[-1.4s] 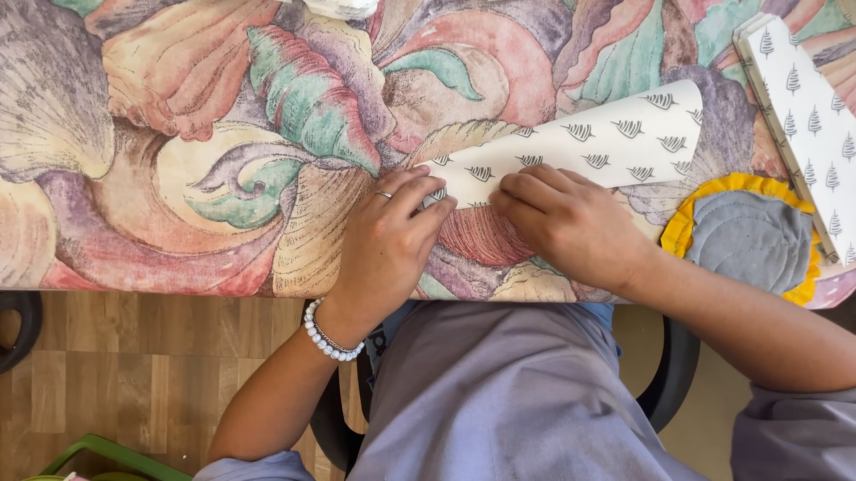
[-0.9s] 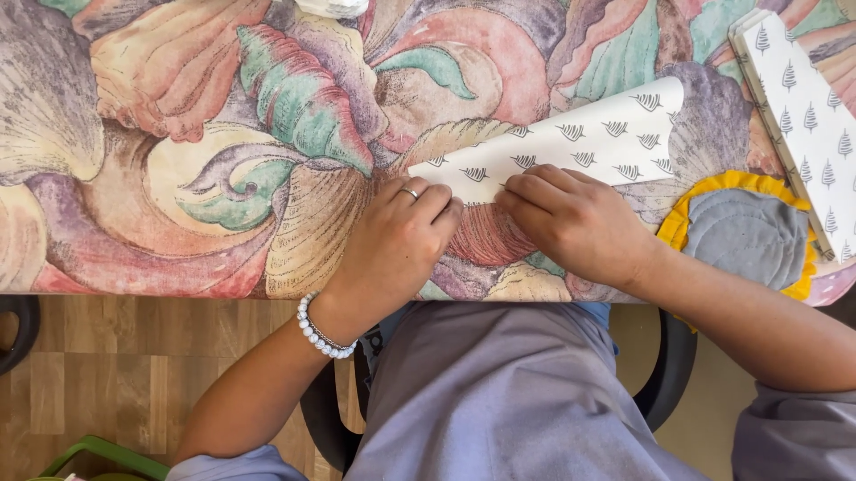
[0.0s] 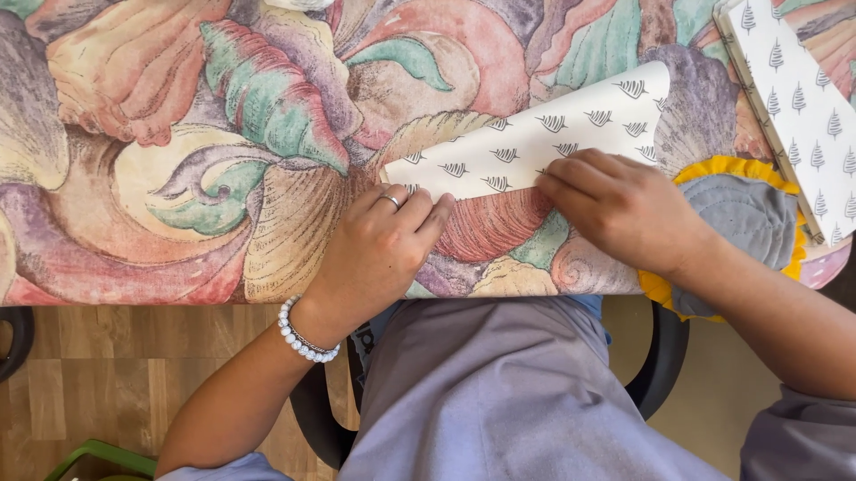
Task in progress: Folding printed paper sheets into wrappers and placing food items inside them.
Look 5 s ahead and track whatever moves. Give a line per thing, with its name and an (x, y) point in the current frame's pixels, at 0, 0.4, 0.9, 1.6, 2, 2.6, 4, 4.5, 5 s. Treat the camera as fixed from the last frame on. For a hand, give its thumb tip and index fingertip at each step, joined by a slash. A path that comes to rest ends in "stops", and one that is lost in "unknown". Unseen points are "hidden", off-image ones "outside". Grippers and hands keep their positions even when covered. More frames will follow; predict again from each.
white paper sheet with tree print: (546, 142) (547, 142) (549, 140) (549, 141) (548, 130) (541, 136) (541, 133) (541, 106) (541, 137)
left hand: (432, 222)/(445, 204) (418, 209)/(440, 189) (418, 217)/(442, 195) (417, 211)/(436, 196) (426, 206)/(434, 201) (416, 206)/(438, 195) (448, 197)/(500, 147) (461, 196)/(497, 149) (452, 194)/(499, 150)
right hand: (550, 188)/(547, 183) (583, 187)/(571, 176) (505, 192)/(508, 194) (553, 189)/(541, 184) (518, 175)/(484, 145) (629, 81)/(599, 71) (604, 179)/(590, 171) (525, 144)/(489, 112) (649, 68)/(628, 55)

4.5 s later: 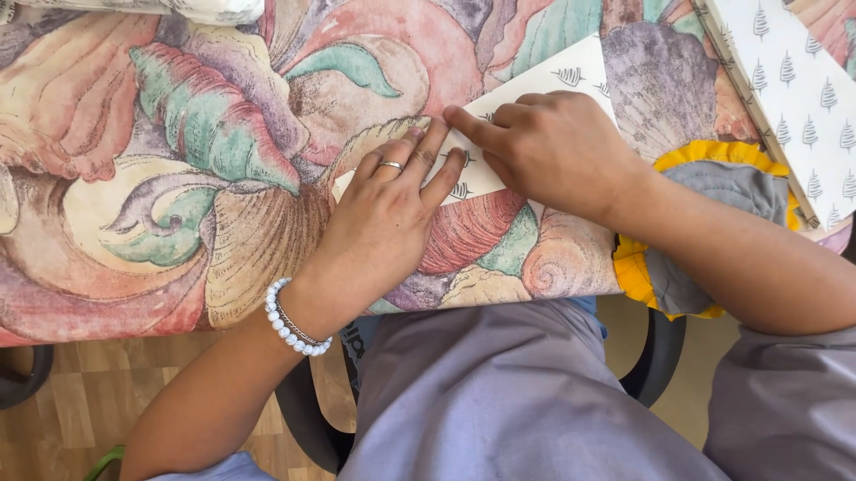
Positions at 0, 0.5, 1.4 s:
white paper sheet with tree print: (503, 102) (509, 133) (474, 152)
right hand: (491, 142)/(451, 112) (624, 47)/(601, 34) (481, 144)/(469, 98)

